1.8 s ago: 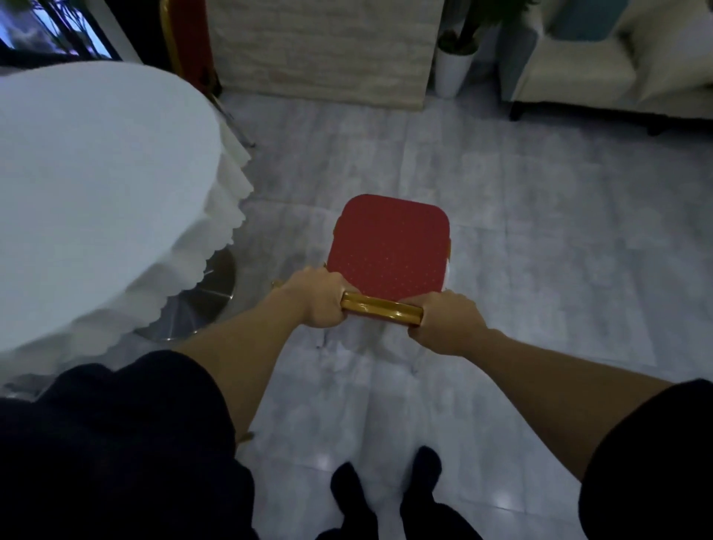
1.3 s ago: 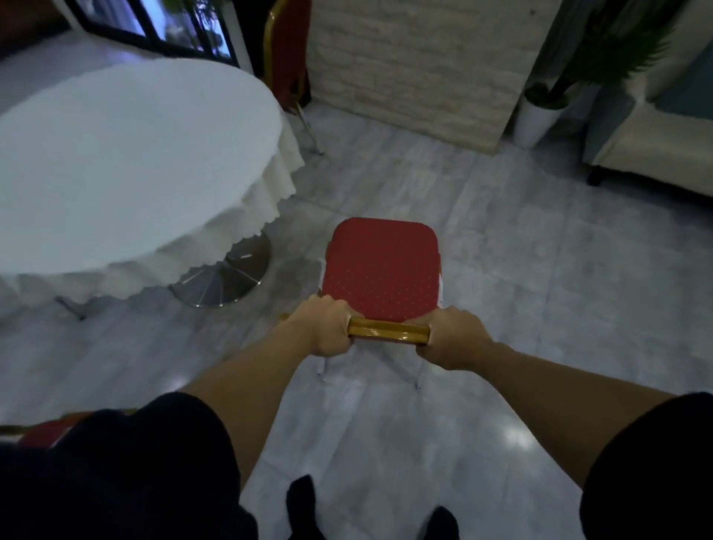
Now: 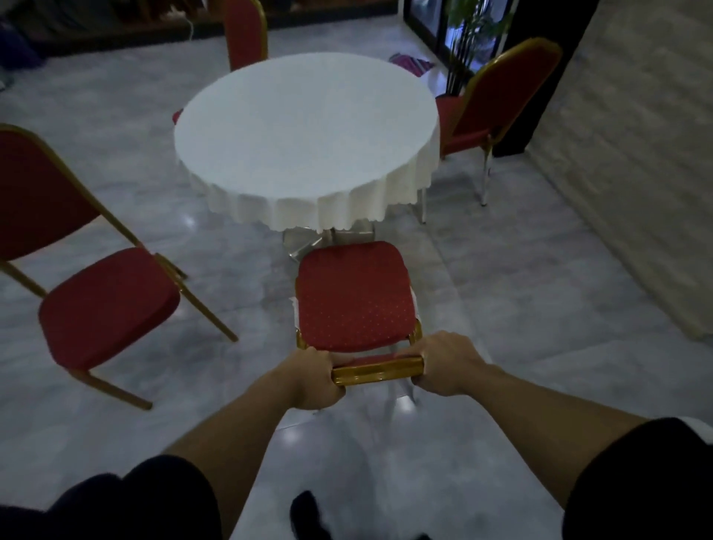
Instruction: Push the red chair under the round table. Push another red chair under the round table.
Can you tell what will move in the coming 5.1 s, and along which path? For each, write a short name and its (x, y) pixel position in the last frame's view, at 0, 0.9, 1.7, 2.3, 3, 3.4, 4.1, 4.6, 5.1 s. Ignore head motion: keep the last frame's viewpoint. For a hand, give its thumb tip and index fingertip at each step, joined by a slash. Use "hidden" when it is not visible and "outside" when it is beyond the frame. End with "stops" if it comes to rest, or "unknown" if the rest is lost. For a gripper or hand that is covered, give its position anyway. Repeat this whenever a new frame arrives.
red chair with gold frame and silver legs: (356, 317) (344, 261) (378, 257) stops
red chair with gold frame and silver legs: (485, 111) (485, 111) (485, 111) (485, 111) (485, 111) (485, 111) (482, 87) (481, 90) (488, 93)
left hand: (342, 382)/(357, 370) (334, 254)/(348, 255) (395, 167)/(379, 167) (553, 77)/(522, 81) (582, 22)/(558, 23) (567, 18)/(542, 18) (523, 62)/(513, 66) (519, 60)/(516, 68) (549, 61)/(548, 64)
right hand: (413, 369)/(392, 362) (386, 248)/(370, 246) (403, 163)/(412, 175) (583, 54)/(569, 92) (607, 13)/(610, 28) (596, 6)/(593, 10) (543, 55)/(529, 45) (540, 60)/(529, 62) (559, 53)/(549, 60)

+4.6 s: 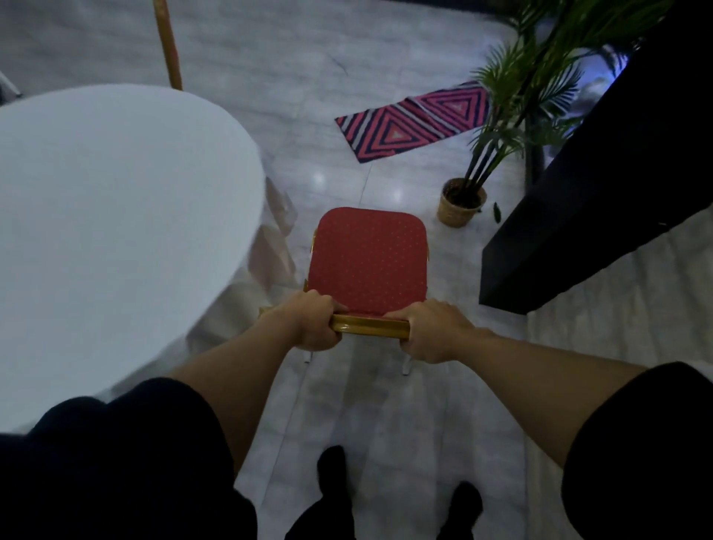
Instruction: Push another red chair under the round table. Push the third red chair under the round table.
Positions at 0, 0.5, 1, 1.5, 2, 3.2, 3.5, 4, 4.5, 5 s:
red chair with gold frame and silver legs: (368, 278) (375, 290) (373, 293) (388, 304) (362, 291) (291, 317) stops
left hand: (335, 331)/(350, 328) (407, 359)/(409, 358) (446, 353)/(442, 349) (510, 316)/(507, 313) (464, 286)/(468, 287) (372, 129)/(344, 177) (337, 80)/(306, 99) outside/(258, 16) outside outside
right hand: (400, 340)/(373, 333) (466, 334)/(438, 337) (482, 310)/(449, 319) (506, 267)/(492, 284) (460, 243)/(457, 261) (371, 134)/(354, 154) (342, 52)/(326, 77) outside outside outside

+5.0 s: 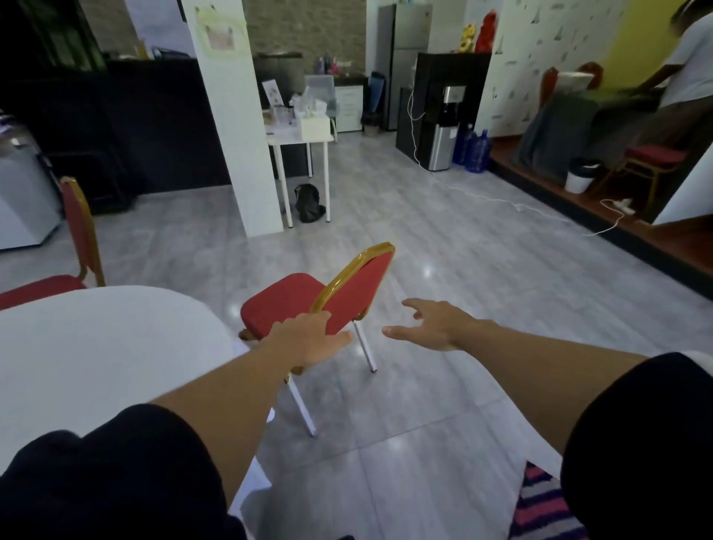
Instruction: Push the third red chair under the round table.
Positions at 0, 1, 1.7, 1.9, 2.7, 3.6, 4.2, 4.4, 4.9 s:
red chair with gold frame and silver legs: (321, 303) (322, 287) (314, 297) (313, 294) (328, 322) (318, 338) (271, 370) (266, 379) (257, 377)
left hand: (355, 327)/(330, 327) (363, 268)/(336, 262) (353, 278)/(347, 287) (357, 270)/(358, 272) (409, 258)/(409, 260) (395, 243)/(386, 250) (331, 263)/(327, 270) (320, 271)/(318, 272) (302, 230)/(285, 261)
right hand: (382, 328)/(403, 299) (378, 263)/(367, 236) (371, 263)/(359, 272) (370, 258)/(360, 268) (399, 246)/(395, 255) (380, 225)/(379, 237) (313, 245)/(313, 257) (299, 246)/(300, 261) (309, 224)/(293, 254)

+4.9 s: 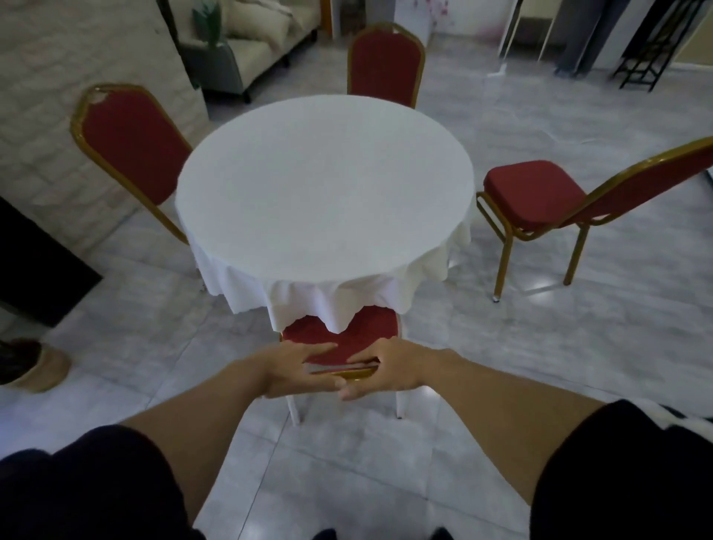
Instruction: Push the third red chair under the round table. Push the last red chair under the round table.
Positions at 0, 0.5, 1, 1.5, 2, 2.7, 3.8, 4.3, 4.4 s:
red chair with gold frame and gold legs: (566, 200) (566, 200) (566, 200) (566, 200) (566, 200) (560, 196) (553, 204) (554, 227) (548, 228)
left hand: (347, 381)/(335, 345) (520, 299)/(489, 273) (678, 215)/(630, 209) outside outside (674, 165)/(659, 167) (707, 169)/(690, 163) outside/(709, 173) outside/(702, 173)
right hand: (337, 394)/(346, 367) (547, 295)/(538, 292) outside/(700, 229) outside outside (702, 156)/(685, 154) outside/(706, 157) outside/(707, 159) (708, 146)/(697, 159)

